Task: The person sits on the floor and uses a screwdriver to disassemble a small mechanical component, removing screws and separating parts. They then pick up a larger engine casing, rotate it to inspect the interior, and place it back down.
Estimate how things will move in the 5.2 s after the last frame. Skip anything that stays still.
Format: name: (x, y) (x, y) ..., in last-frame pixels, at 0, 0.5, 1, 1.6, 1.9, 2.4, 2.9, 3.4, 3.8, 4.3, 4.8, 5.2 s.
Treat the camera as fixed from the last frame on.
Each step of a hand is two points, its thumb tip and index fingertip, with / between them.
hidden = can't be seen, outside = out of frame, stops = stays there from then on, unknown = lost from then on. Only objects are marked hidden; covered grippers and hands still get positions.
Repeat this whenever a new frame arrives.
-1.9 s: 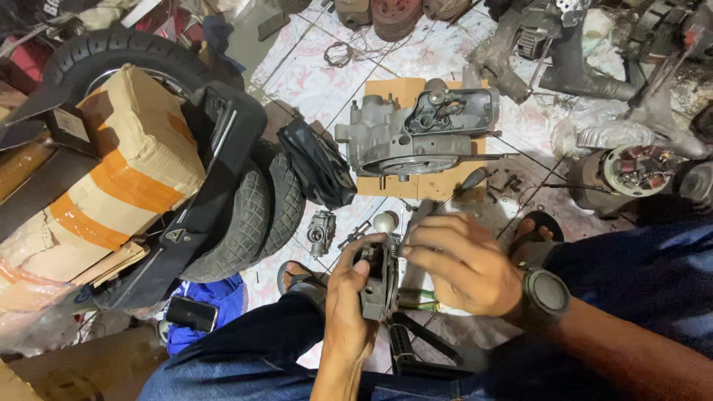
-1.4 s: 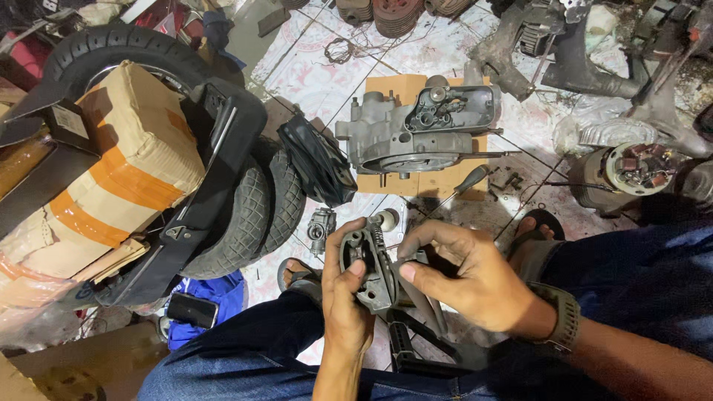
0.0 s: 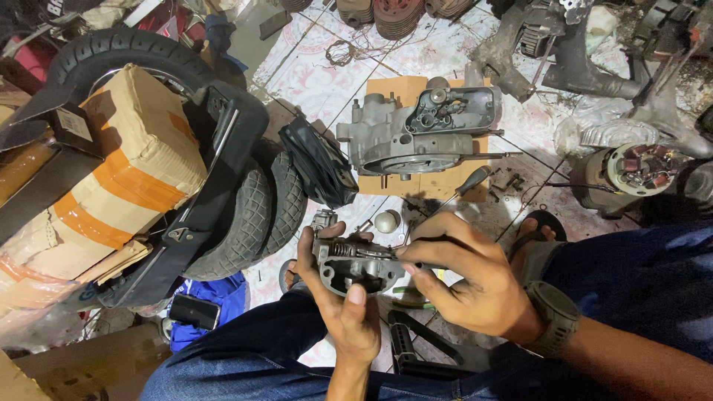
small grey metal gear selector housing with spring: (360, 267) (365, 268) (364, 265) (365, 259) (369, 258) (369, 263) (369, 262) (361, 266) (370, 267) (381, 263) (384, 258) (386, 254)
small dark grey folded abrasive strip: (432, 254) (424, 267) (426, 259) (428, 250) (428, 249) (428, 247) (427, 248) (427, 248) (421, 267) (426, 254) (431, 242) (430, 248)
left hand: (357, 288)/(309, 231) (371, 287)/(319, 236) (382, 278)/(325, 242) (370, 269)/(319, 237) (380, 268)/(330, 237) (382, 273)/(326, 243) (389, 276)/(332, 247) (372, 283)/(315, 251) (380, 288)/(326, 249) (394, 276)/(343, 243) (399, 269)/(352, 232) (391, 272)/(367, 222)
right hand: (413, 268)/(402, 257) (418, 281)/(415, 262) (418, 263)/(409, 250) (418, 253)/(416, 244) (416, 250)/(417, 245) (411, 250)/(414, 237) (413, 256)/(411, 248) (419, 256)/(413, 237) (421, 269)/(417, 256) (421, 255)/(422, 247) (416, 244)/(419, 234) (416, 247)/(421, 238)

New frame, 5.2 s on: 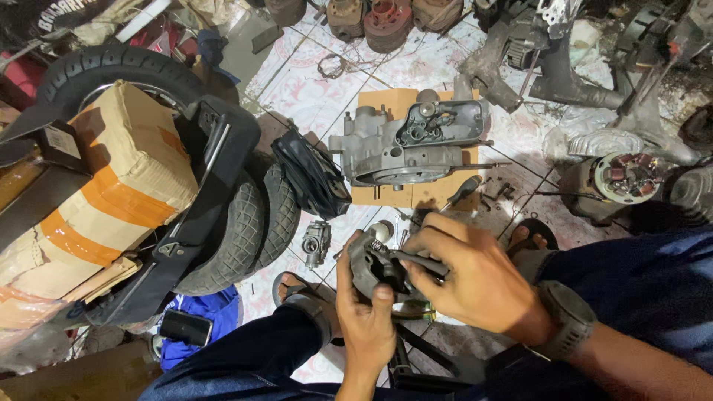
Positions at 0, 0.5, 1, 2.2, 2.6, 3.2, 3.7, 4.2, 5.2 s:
small grey metal gear selector housing with spring: (377, 268) (385, 268) (377, 277) (374, 284) (372, 285) (362, 288) (352, 290) (350, 281) (358, 281)
small dark grey folded abrasive strip: (421, 263) (421, 262) (420, 278) (434, 284) (430, 286) (414, 294) (408, 278) (406, 275) (401, 270)
left hand: (381, 289)/(358, 236) (364, 278)/(362, 236) (361, 292)/(351, 254) (352, 304)/(350, 258) (351, 306)/(350, 259) (338, 310)/(340, 262) (323, 304)/(326, 267) (318, 294)/(321, 261) (338, 298)/(333, 265)
right hand: (407, 262)/(412, 253) (407, 265)/(414, 249) (406, 273)/(410, 272) (421, 286)/(422, 275) (413, 288)/(414, 279) (397, 288)/(405, 286) (393, 297)/(391, 283) (397, 280)/(401, 272) (396, 279)/(404, 280)

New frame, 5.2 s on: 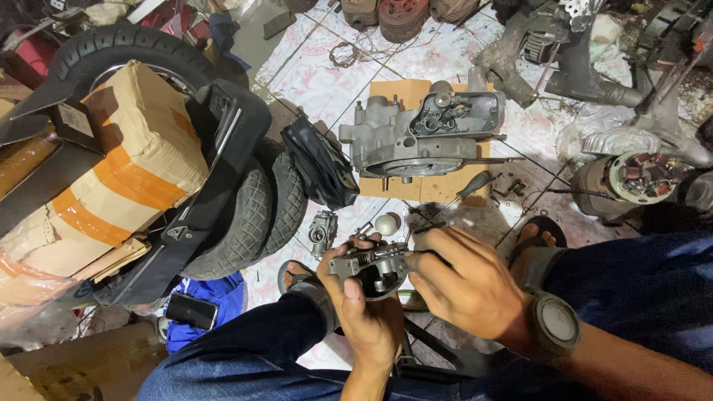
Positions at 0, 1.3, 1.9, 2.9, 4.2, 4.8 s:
small dark grey folded abrasive strip: (414, 260) (411, 264) (413, 265) (449, 230) (413, 280) (452, 254)
left hand: (350, 286)/(344, 253) (364, 282)/(350, 254) (353, 282)/(343, 254) (335, 290)/(334, 255) (365, 289)/(357, 256) (332, 288)/(330, 250)
right hand: (409, 269)/(417, 270) (404, 259)/(411, 259) (399, 262)/(403, 254) (438, 229)/(442, 218) (404, 277)/(409, 268) (429, 247)/(433, 241)

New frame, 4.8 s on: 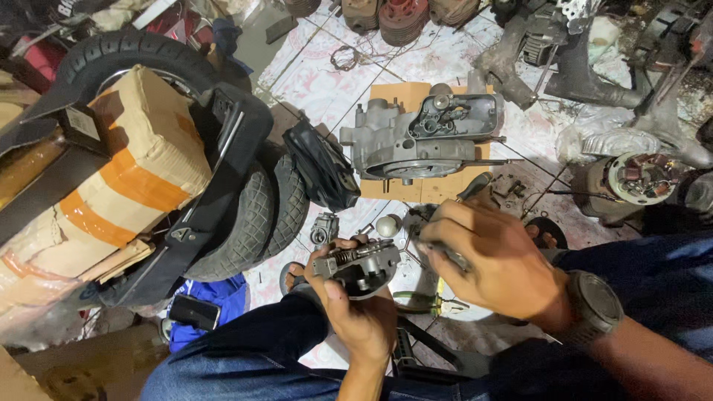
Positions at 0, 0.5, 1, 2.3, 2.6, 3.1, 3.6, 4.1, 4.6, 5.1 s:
small grey metal gear selector housing with spring: (360, 268) (358, 274) (363, 272) (360, 268) (354, 269) (359, 266) (360, 263) (346, 275) (356, 270) (364, 269)
small dark grey folded abrasive strip: (446, 253) (422, 269) (413, 267) hidden (417, 262) (416, 265) (428, 261) (441, 258) (419, 275) (421, 271)
left hand: (329, 287)/(327, 251) (329, 293)/(329, 256) (338, 288)/(336, 253) (341, 283)/(329, 256) (331, 282)/(323, 253) (342, 278)/(334, 253) (342, 274)/(335, 252) (307, 291)/(318, 255) (316, 281)/(330, 248) (339, 283)/(343, 250)
right hand: (424, 246)/(427, 240) (414, 272)/(405, 260) (403, 270)/(402, 259) (413, 246)/(416, 253) (396, 260)/(399, 254) (396, 259)/(397, 250) (407, 257)/(401, 252) (416, 264)/(422, 248) (407, 283)/(403, 263) (405, 271)/(406, 258)

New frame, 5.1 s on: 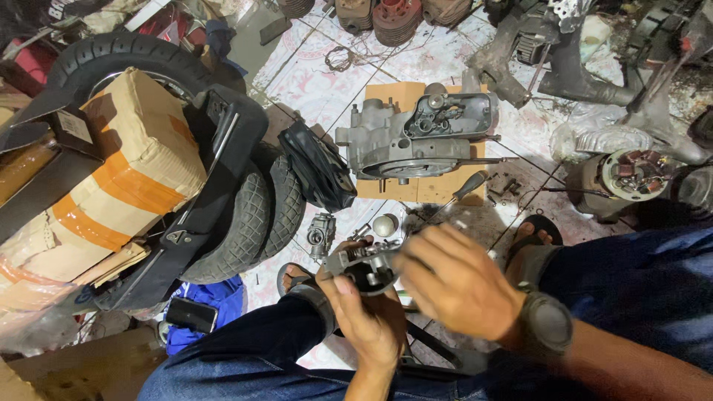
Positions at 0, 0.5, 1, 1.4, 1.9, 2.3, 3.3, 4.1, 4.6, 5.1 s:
small grey metal gear selector housing with spring: (363, 270) (353, 267) (361, 267) (368, 278) (365, 276) (361, 259) (376, 268) (378, 273) (380, 273) (380, 257)
small dark grey folded abrasive strip: (420, 271) (421, 267) (423, 262) (445, 226) (446, 221) (441, 228) hidden hidden hidden hidden
left hand: (338, 283)/(342, 251) (313, 281)/(329, 248) (323, 276)/(351, 239) (335, 288)/(352, 263) (320, 277)/(347, 244) (313, 257)/(346, 229) (323, 257)/(363, 238) (331, 252)/(376, 237) (336, 247)/(375, 237) (332, 251)/(378, 222)
right hand: (404, 271)/(405, 258) (409, 262)/(409, 253) (406, 264)/(410, 251) (435, 232)/(444, 226) (438, 225)/(442, 220) (431, 231)/(432, 223) (392, 317)/(387, 240) (378, 324)/(389, 257) (384, 327)/(390, 259) (387, 303)/(401, 240)

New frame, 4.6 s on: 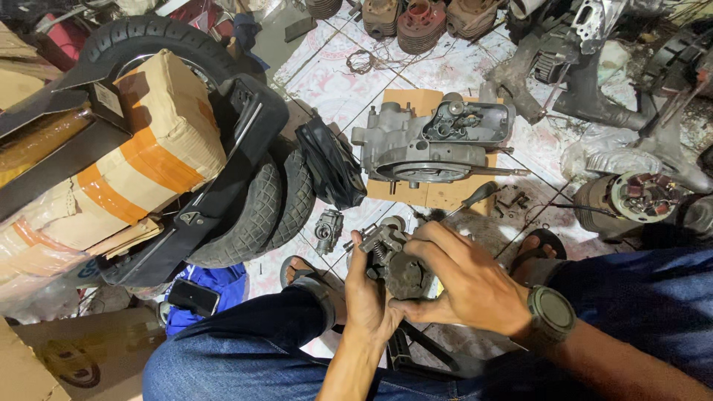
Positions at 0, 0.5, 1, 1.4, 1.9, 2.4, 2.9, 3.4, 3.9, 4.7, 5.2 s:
small grey metal gear selector housing with spring: (396, 262) (399, 244) (406, 242) (406, 243) (406, 240) (413, 229) (411, 232) (410, 237) (404, 253) (405, 252) (410, 251)
left hand: (354, 234)/(392, 228) (352, 236)/(398, 212) (373, 245)/(402, 222) (376, 250)/(402, 224) (367, 248)/(399, 222) (378, 250)/(382, 229) (393, 254)/(394, 233) (366, 242)/(367, 215) (351, 229)/(384, 224) (365, 234)/(385, 217) (384, 257)/(383, 211)
right hand: (396, 312)/(407, 248) (402, 289)/(421, 229) (407, 287)/(428, 229) (406, 286)/(426, 229) (406, 284)/(426, 228) (409, 273)/(435, 219) (412, 270)/(432, 217) (422, 268)/(423, 227) (429, 273)/(414, 241) (426, 275)/(415, 240) (412, 291)/(427, 228)

